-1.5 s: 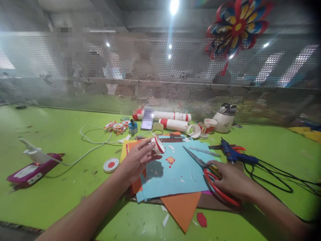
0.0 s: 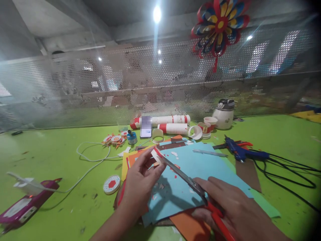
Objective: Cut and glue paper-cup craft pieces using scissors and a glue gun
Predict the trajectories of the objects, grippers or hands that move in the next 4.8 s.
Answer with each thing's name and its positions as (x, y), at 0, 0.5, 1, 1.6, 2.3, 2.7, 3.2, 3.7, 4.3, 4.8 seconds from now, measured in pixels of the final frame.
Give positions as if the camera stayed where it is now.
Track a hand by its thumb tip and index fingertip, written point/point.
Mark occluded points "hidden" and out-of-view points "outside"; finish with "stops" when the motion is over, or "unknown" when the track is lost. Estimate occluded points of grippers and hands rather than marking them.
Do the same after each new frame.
left hand: (167, 163)/(159, 147) (167, 164)/(160, 149) (159, 160)/(156, 150) (159, 160)/(156, 148) (159, 161)/(155, 149) (159, 160)/(157, 149) (164, 162)/(158, 149) (165, 163)/(158, 149) (161, 160)/(156, 148) (163, 162)/(156, 155)
right hand: (194, 210)/(191, 186) (197, 202)/(191, 187) (205, 207)/(194, 184) (208, 205)/(195, 182) (205, 207)/(195, 186) (205, 206)/(193, 185) (207, 205)/(193, 186) (204, 209)/(194, 189) (208, 203)/(190, 188) (207, 205)/(192, 191)

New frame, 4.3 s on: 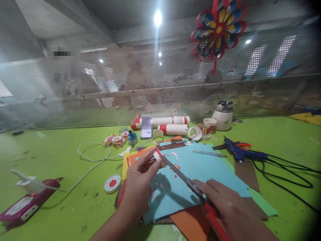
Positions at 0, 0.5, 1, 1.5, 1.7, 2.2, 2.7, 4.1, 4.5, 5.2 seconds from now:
left hand: (161, 159)/(156, 148) (163, 161)/(156, 154) (163, 159)/(157, 151) (166, 161)/(158, 152) (166, 162)/(158, 153) (158, 157)/(155, 151) (161, 160)/(156, 155) stops
right hand: (207, 202)/(190, 187) (206, 203)/(191, 190) (204, 202)/(189, 189) (209, 205)/(192, 195) (209, 206)/(193, 197) (205, 204)/(188, 192) (207, 207)/(190, 193) (206, 205)/(196, 207) (205, 203)/(192, 199) (205, 204)/(197, 207)

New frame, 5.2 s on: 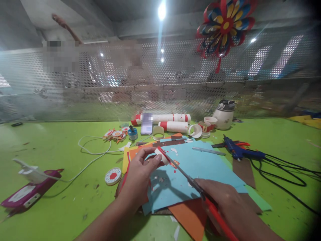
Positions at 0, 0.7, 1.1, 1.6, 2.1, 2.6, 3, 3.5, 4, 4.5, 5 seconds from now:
right hand: (203, 197)/(195, 200) (203, 198)/(190, 194) (202, 197)/(193, 198) (203, 199)/(188, 189) (202, 199)/(192, 198) (202, 199)/(186, 188) (199, 198)/(187, 189) (199, 196)/(185, 187) (201, 196)/(191, 199) (198, 194)/(185, 187) (200, 195)/(190, 197)

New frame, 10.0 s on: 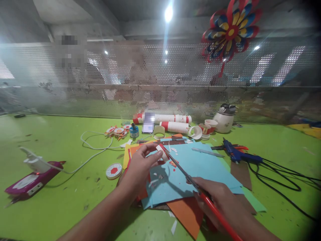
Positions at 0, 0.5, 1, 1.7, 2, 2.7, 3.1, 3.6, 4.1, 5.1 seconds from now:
right hand: (199, 195)/(189, 194) (200, 195)/(188, 195) (200, 196)/(190, 196) (199, 196)/(187, 194) (199, 198)/(190, 197) (198, 193)/(185, 188) (200, 195)/(190, 198) (196, 193)/(184, 188) (201, 196)/(190, 197) (198, 194)/(186, 190)

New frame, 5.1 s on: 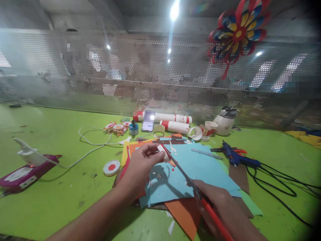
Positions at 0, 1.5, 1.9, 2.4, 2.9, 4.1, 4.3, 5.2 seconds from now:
right hand: (197, 196)/(185, 191) (197, 198)/(188, 198) (194, 195)/(184, 191) (196, 195)/(185, 193) (196, 195)/(188, 197) (197, 196)/(187, 196) (196, 196)/(188, 198) (195, 193)/(186, 196)

